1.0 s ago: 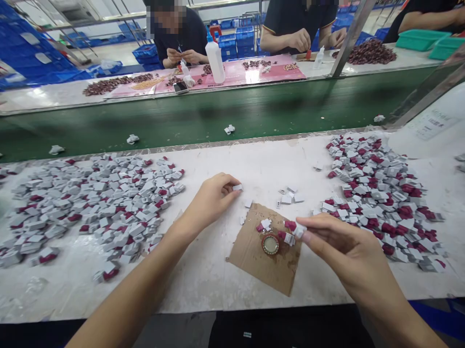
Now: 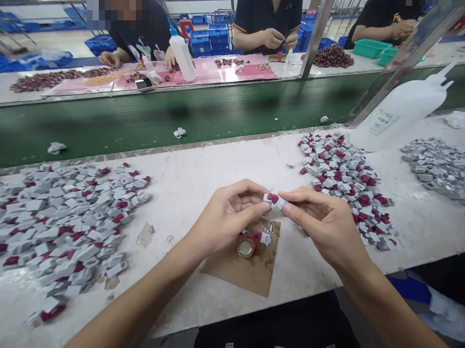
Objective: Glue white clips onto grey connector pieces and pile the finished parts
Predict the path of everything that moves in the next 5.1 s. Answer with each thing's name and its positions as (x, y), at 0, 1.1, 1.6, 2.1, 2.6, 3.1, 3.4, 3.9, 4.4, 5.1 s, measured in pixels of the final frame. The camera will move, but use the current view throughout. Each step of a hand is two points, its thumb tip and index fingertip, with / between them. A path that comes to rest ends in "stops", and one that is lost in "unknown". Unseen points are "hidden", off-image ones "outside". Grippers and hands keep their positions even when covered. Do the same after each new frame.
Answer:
grey and maroon connector: (276, 200) (237, 124) (193, 134) stops
grey and maroon connector: (325, 120) (291, 119) (279, 156) (269, 202) (283, 230) (272, 235) (253, 255) (238, 267) (239, 263) (270, 214)
small white clip: (223, 209) (223, 209) (223, 209) (223, 209) (223, 209) (215, 201) (214, 207) (212, 208) (218, 205) (252, 202)
left hand: (276, 206)/(273, 202) (246, 132)/(243, 125) (281, 153)/(286, 161) (275, 188)/(282, 196) (222, 215)/(222, 207) (215, 204)/(221, 202) (214, 210)/(216, 208) (215, 214)/(220, 208) (223, 210)/(224, 207) (254, 204)/(251, 195)
right hand: (280, 206)/(276, 197) (286, 121)/(288, 123) (273, 167)/(277, 160) (270, 199)/(261, 192) (280, 234)/(280, 223) (280, 222)/(276, 217) (267, 247)/(265, 243) (260, 257)/(251, 255) (258, 252)/(250, 253) (282, 204)/(278, 202)

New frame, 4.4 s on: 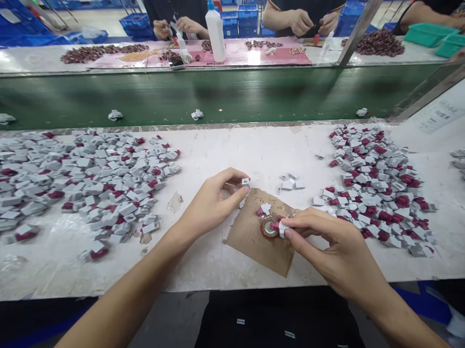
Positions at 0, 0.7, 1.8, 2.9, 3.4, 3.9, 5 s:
grey and maroon connector: (280, 228) (320, 184) (310, 185) (260, 96) stops
grey and maroon connector: (362, 112) (362, 112) (362, 112) (303, 100) (319, 179) (324, 221) (310, 233)
small white clip: (246, 181) (286, 179) (295, 185) hidden hidden hidden hidden
small white clip: hidden hidden hidden (285, 180) hidden hidden (292, 170)
left hand: (252, 186)/(251, 184) (290, 180)/(284, 172) (307, 194)/(307, 188) (300, 113)/(300, 102) (312, 184)/(314, 192) (288, 187)/(290, 187) (293, 174)/(299, 175)
right hand: (287, 227)/(279, 227) (321, 183)/(314, 182) (308, 190)/(307, 184) (301, 89)/(301, 99) (320, 184)/(311, 175) (318, 225)/(312, 218) (301, 236)/(293, 233)

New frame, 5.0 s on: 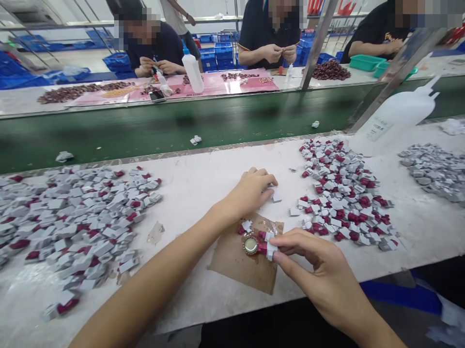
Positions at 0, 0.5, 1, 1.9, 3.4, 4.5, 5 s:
grey and maroon connector: (268, 250) (265, 245) (252, 244) (263, 212) hidden hidden hidden
small white clip: (270, 187) (255, 189) (242, 195) (258, 209) hidden hidden hidden
left hand: (271, 190)/(277, 190) (262, 192)/(258, 184) (249, 203)/(249, 195) (268, 215)/(269, 213) (224, 135)/(228, 130) unknown
right hand: (275, 251)/(267, 250) (273, 251)/(264, 248) (269, 247)/(260, 245) (269, 213)/(268, 208) (310, 122)/(317, 118) (364, 169)/(366, 169) unknown

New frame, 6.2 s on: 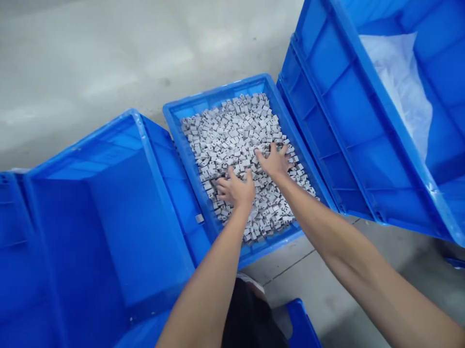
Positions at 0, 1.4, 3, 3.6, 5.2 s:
left hand: (246, 170)/(230, 169) (245, 183)/(247, 180) unknown
right hand: (257, 151)/(269, 147) (251, 184)/(246, 177) unknown

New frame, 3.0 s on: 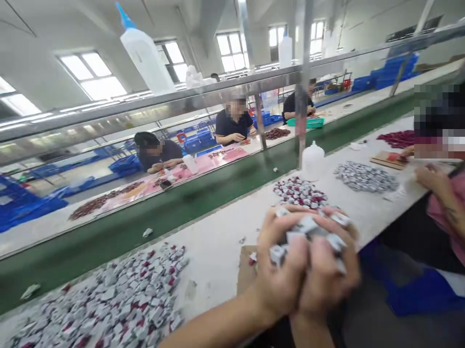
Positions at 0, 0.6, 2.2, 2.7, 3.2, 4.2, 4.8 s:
handful of white clips: (309, 237) (237, 206) (242, 218) stops
left hand: (308, 233)/(310, 226) (231, 199)/(236, 202) (261, 179)/(259, 176) unknown

